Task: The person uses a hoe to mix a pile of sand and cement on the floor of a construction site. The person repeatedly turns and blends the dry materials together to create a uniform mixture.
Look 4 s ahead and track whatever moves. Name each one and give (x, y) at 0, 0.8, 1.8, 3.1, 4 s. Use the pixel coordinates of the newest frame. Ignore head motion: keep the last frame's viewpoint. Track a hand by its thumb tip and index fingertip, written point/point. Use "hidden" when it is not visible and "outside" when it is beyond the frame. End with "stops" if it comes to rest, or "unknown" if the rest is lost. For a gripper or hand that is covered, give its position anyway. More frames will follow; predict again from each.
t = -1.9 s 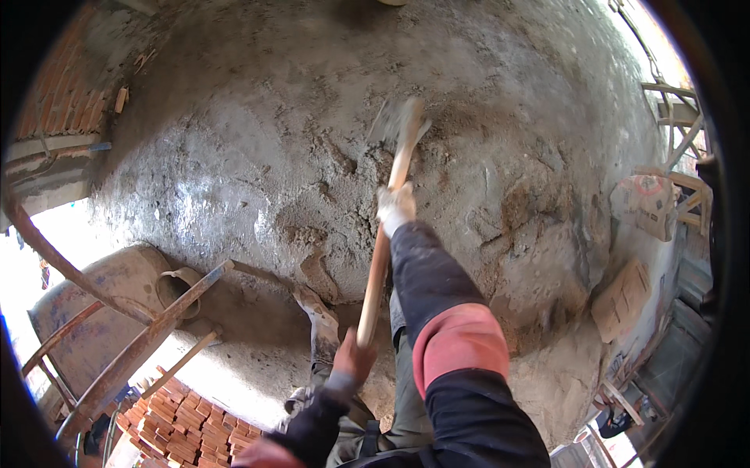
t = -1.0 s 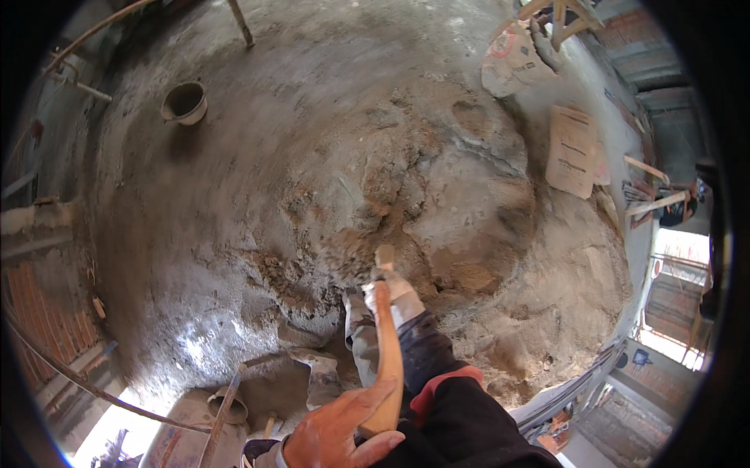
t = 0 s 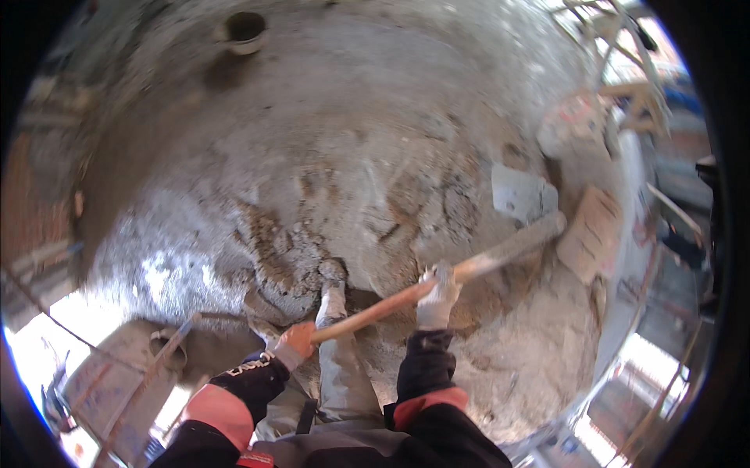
wooden-handled hoe: (466, 270) (237, 141) (266, 321) (426, 295) (216, 235)
left hand: (312, 344)/(312, 334) (252, 245)/(249, 239) (270, 434)/(260, 418) (285, 358)/(286, 345) (249, 324)/(248, 324)
right hand: (444, 267)/(446, 268) (229, 181)/(246, 171) (268, 313)/(271, 317) (391, 294)/(402, 296) (216, 258)/(227, 256)

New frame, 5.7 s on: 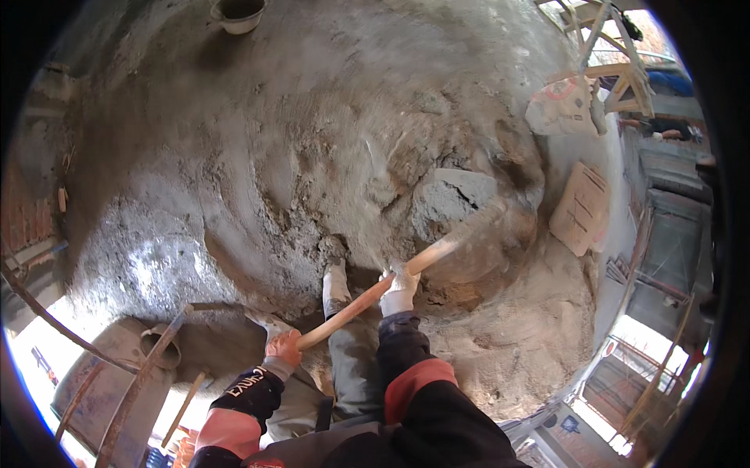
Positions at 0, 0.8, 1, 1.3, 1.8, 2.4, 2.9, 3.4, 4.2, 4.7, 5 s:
wooden-handled hoe: (428, 256) (345, 138) (346, 148) (336, 232) (269, 122) (322, 221) (222, 173) (166, 166) (320, 254) (185, 250) (232, 291)
left hand: (298, 352)/(295, 339) (294, 251)/(290, 245) (322, 259)/(318, 254) (325, 373)/(315, 366) (274, 245)/(269, 243) (347, 357)/(338, 358) (266, 305)/(258, 307) (200, 223)/(199, 226) (358, 372)/(354, 374) (258, 321)/(253, 322) (324, 366)/(316, 367)
right hand: (397, 262)/(405, 263) (334, 148)/(336, 150) (332, 171)/(334, 176) (319, 271)/(324, 271) (258, 163)/(267, 158) (316, 251)/(323, 249) (221, 209)/(229, 193) (191, 202)/(192, 195) (324, 278)/(334, 272) (197, 275)/(205, 267) (238, 307)/(245, 301)

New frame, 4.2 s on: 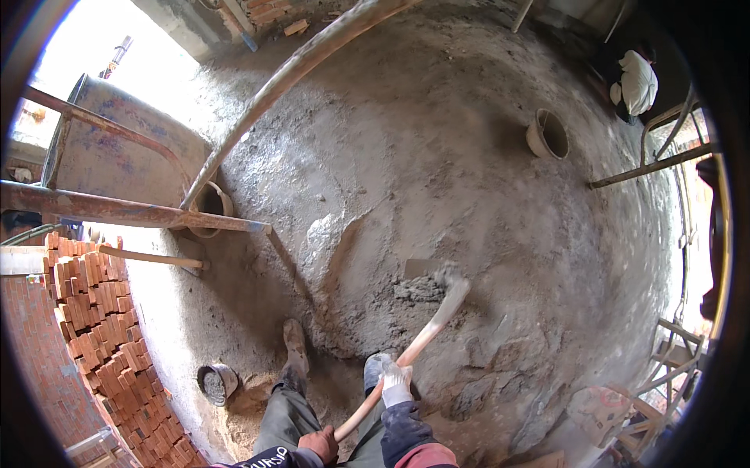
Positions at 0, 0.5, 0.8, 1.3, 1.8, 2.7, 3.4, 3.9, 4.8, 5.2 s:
wooden-handled hoe: (414, 349) (355, 223) (335, 289) (341, 336) (320, 323) (478, 315) (365, 394) outside (405, 432) (440, 356)
left hand: (337, 441)/(330, 438) (323, 330)/(317, 326) (321, 413)/(311, 404) (300, 460)/(288, 451) (319, 444)/(321, 440) (397, 403)/(392, 387) (283, 457)/(303, 429) outside (287, 366)/(296, 359) (297, 367)/(301, 352)
right hand: (388, 360)/(396, 364) (333, 246)/(344, 250) (321, 302)/(328, 305) (319, 356)/(326, 361) (309, 352)/(315, 351) (460, 316)/(463, 323) (366, 375)/(366, 374) (407, 441)/(405, 441) (408, 423)/(408, 427) (432, 351)/(437, 353)

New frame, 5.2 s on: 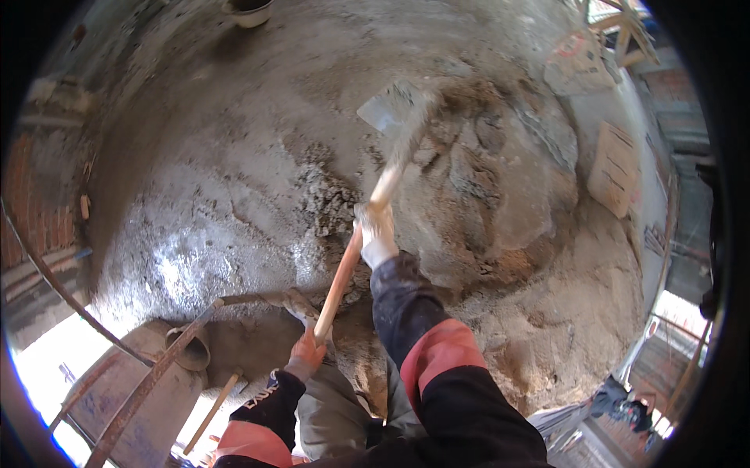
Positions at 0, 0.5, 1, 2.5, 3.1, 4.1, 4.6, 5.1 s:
wooden-handled hoe: (379, 199) (313, 226) (337, 316) (412, 234) (345, 297) (346, 343) (412, 368) (540, 330)
left hand: (325, 344)/(314, 334) (346, 375)/(334, 373) (349, 438)/(324, 412) (339, 380)/(330, 366) (314, 425)/(303, 409) (281, 442)/(270, 425) (455, 458)/(436, 431) (497, 435)/(503, 396)
right hand: (360, 206)/(370, 202) (315, 233)/(323, 239) (331, 303)/(334, 310) (402, 238)/(390, 242) (329, 303)/(332, 309) (331, 339)/(333, 343) (378, 344)/(372, 349) (518, 312)/(509, 310)

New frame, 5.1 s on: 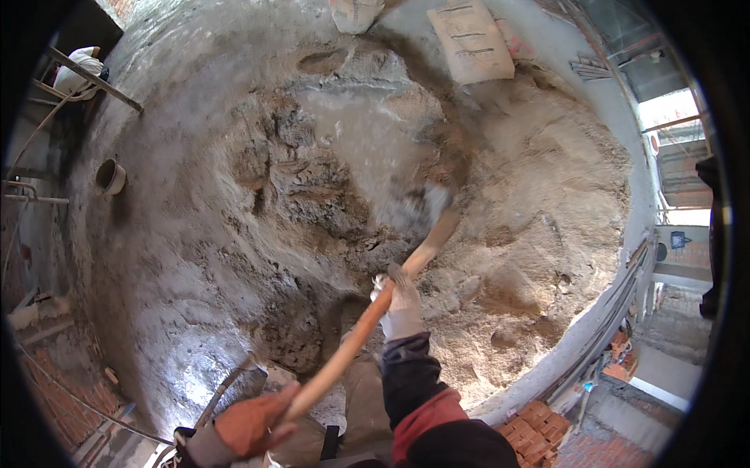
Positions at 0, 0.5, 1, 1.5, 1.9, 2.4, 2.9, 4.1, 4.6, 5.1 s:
wooden-handled hoe: (393, 287) (435, 200) (384, 288) (248, 334) (223, 346) (233, 372) (189, 342) (277, 384) (310, 348) (208, 320)
left hand: (297, 431)/(294, 389) (337, 308)/(335, 290) (330, 435)/(321, 424) (290, 448)/(278, 443) (290, 432)/(285, 430) (298, 462)/(297, 462) (248, 400)/(249, 399) (364, 375)/(367, 381) (426, 376)/(427, 375) (283, 376)/(280, 378)
right hand: (398, 270)/(386, 275) (414, 201)/(422, 201) (356, 310)/(361, 312) (238, 351)/(247, 348) (227, 349)/(236, 349) (241, 380)/(245, 376) (204, 350)/(208, 341) (294, 388)/(285, 383) (322, 374)/(318, 365) (217, 320)/(220, 310)

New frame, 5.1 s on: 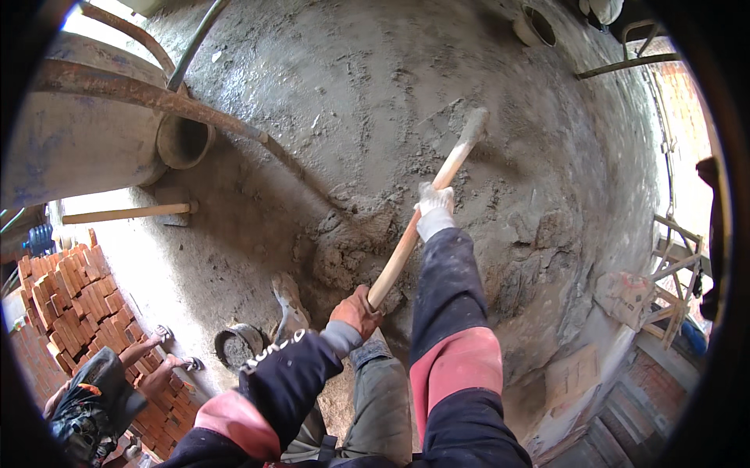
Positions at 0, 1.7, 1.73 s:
wooden-handled hoe: (438, 187) (480, 381) (475, 379)
left hand: (380, 314)/(367, 301) (376, 393)/(402, 371) (366, 381)/(390, 362)
right hand: (420, 186)/(429, 189) (470, 367)/(466, 367) (470, 366)/(465, 367)

